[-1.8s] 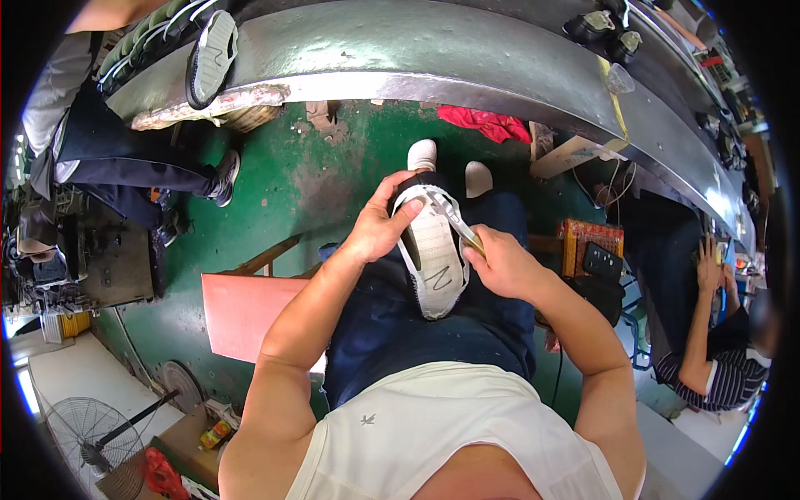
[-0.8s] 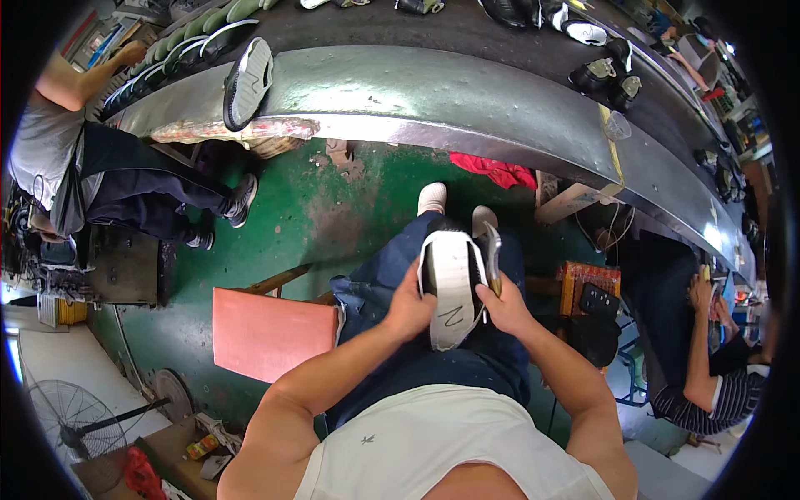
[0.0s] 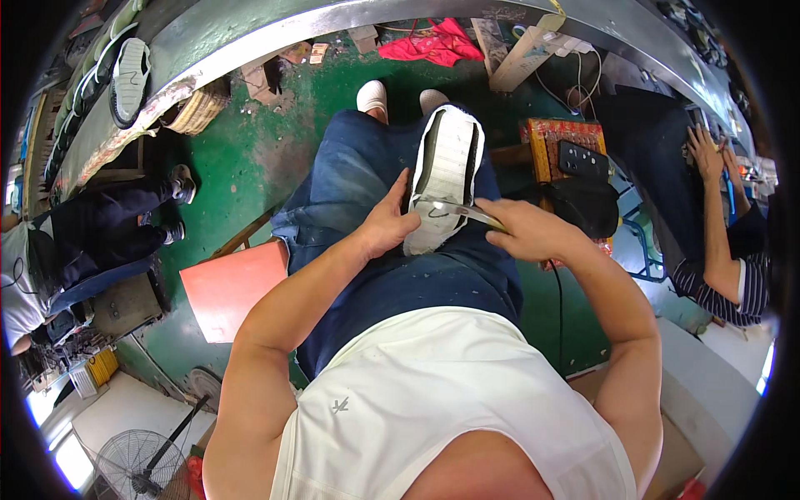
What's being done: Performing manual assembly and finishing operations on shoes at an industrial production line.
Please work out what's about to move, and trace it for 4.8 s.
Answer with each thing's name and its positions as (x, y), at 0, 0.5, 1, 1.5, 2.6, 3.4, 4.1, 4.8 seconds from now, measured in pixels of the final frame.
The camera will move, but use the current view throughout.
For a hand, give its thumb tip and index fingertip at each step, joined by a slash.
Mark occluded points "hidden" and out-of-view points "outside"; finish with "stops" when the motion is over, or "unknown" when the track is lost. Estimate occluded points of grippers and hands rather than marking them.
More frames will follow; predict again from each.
black leather shoe on a green last: (444, 179) (438, 178) (435, 173) (437, 174) (429, 144) (423, 173) stops
metal lasting pliers: (468, 212) (450, 211) (454, 172) (486, 166) (506, 174) (456, 189) (436, 183) (470, 166)
left hand: (414, 222)/(410, 170) (397, 176)/(405, 173) (409, 186)/(403, 160) (423, 191)/(433, 157) (394, 187)/(373, 100) (400, 182)/(400, 180) (407, 156)/(403, 138) (415, 161)/(422, 132)
right hand: (491, 237)/(483, 214) (482, 231)/(481, 222) (482, 194)/(475, 169) (501, 195)/(509, 193) (503, 183)/(493, 191) (470, 217)/(474, 211) (438, 207)/(447, 207) (473, 187)/(465, 198)

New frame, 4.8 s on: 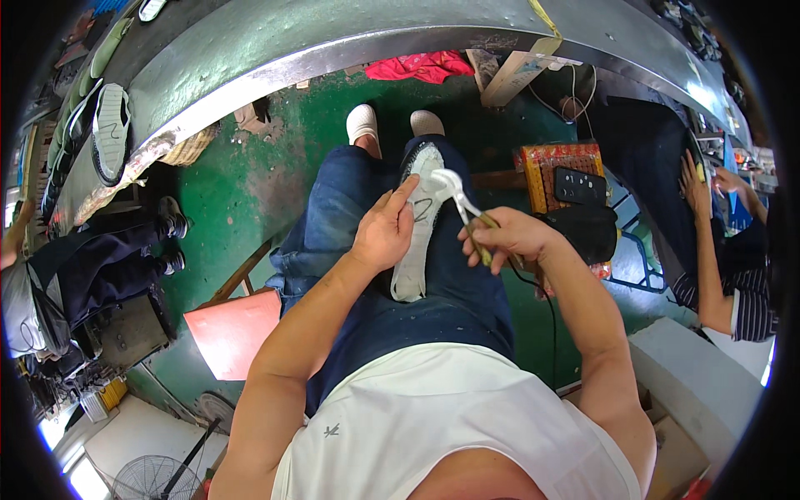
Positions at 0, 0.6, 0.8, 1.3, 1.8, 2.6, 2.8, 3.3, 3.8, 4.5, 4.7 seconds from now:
black leather shoe on a green last: (416, 221) (420, 220) (416, 223) (418, 223) (417, 211) (419, 206) (414, 214) (423, 215) (409, 215) (339, 69) (325, 75)
metal lasting pliers: (465, 210) (432, 184) (455, 211) (429, 259) (438, 251) (437, 250) (436, 282) (466, 267) (467, 229) (467, 268) (467, 268)
left hand: (408, 207)/(414, 175) (416, 210)/(400, 182) (414, 211)/(406, 186) (424, 209)/(417, 186) (414, 198)/(400, 170) (412, 227)/(402, 188) (411, 235)/(396, 196) (417, 261)/(389, 202) (405, 191)/(406, 187) (283, 63)/(372, 42) (286, 67)/(361, 42)
right hand: (468, 233)/(460, 243) (447, 206)/(460, 220) (464, 238)/(478, 247) (457, 279)/(460, 261) (450, 270)/(464, 257) (465, 269)/(461, 260) (461, 281)/(460, 271) (477, 292)/(480, 268) (471, 236)/(471, 249) (434, 192)/(430, 162) (374, 134)/(366, 79)

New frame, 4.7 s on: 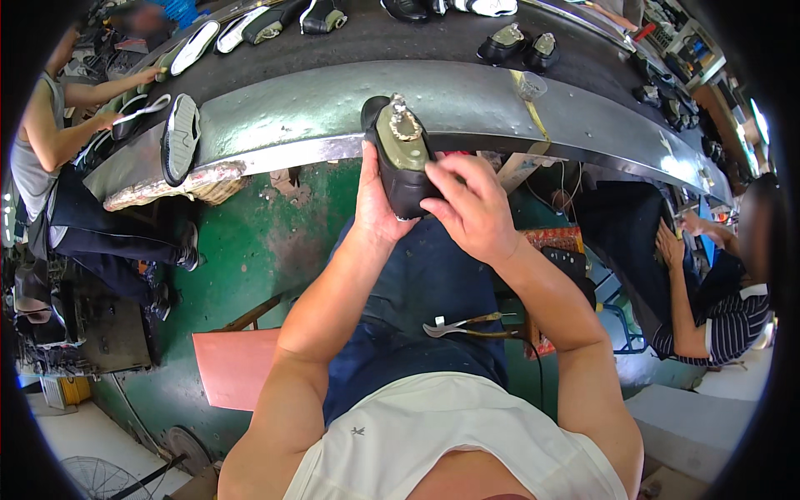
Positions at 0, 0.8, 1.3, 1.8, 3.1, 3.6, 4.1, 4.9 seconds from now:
black leather shoe on a green last: (399, 156) (385, 145) (390, 173) (422, 287) (427, 214) (437, 129) (432, 234) (425, 259)
left hand: (365, 143)/(419, 138) (358, 140)/(412, 126) (367, 164)/(404, 152) (393, 251)/(418, 247) (451, 277)/(463, 231) (394, 138)/(423, 131) (401, 240)/(397, 216) (413, 238)/(433, 245)
right hand: (428, 200)/(432, 165) (394, 194)/(391, 138) (450, 174)/(418, 141) (439, 248)/(413, 233) (480, 256)/(458, 202) (466, 142)/(466, 120) (453, 239)/(447, 208) (439, 222)/(428, 236)

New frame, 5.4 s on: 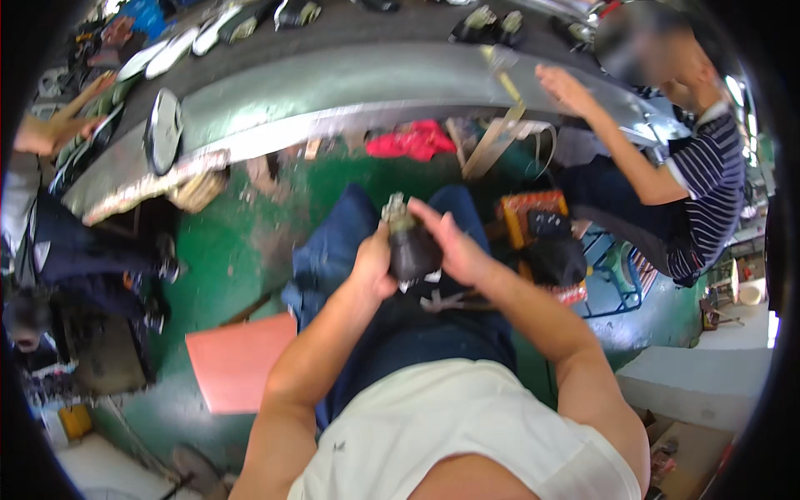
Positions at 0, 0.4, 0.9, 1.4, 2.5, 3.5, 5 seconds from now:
black leather shoe on a green last: (409, 241) (389, 140) (456, 21) (435, 17) stops
metal lasting pliers: (455, 302) (455, 302) (455, 302) (455, 302) (455, 302) (455, 302) (496, 202)
black shoe with loose white edging: (298, 12) (298, 12) (298, 12) (291, 11) (313, 18) (285, 22) (229, 106)
black leather shoe on a green last: (379, 4) (379, 4) (379, 4) (379, 4) (379, 4) (371, 6) (284, 89)
black shoe with white ribbed insole: (162, 130) (162, 130) (162, 130) (162, 130) (162, 130) (162, 130) (423, 244)
left hand: (384, 222)/(411, 221) (386, 182)/(363, 140) (338, 99)/(338, 91) (300, 22)/(273, 29) (286, 26)/(260, 22) (276, 23)/(276, 41) (417, 243)/(396, 233)
right hand: (447, 214)/(403, 205) (417, 237)/(416, 144) (450, 18)/(471, 16) (416, 43)/(413, 14) (389, 24)/(396, 2) (372, 15)/(387, 30) (493, 224)/(486, 213)

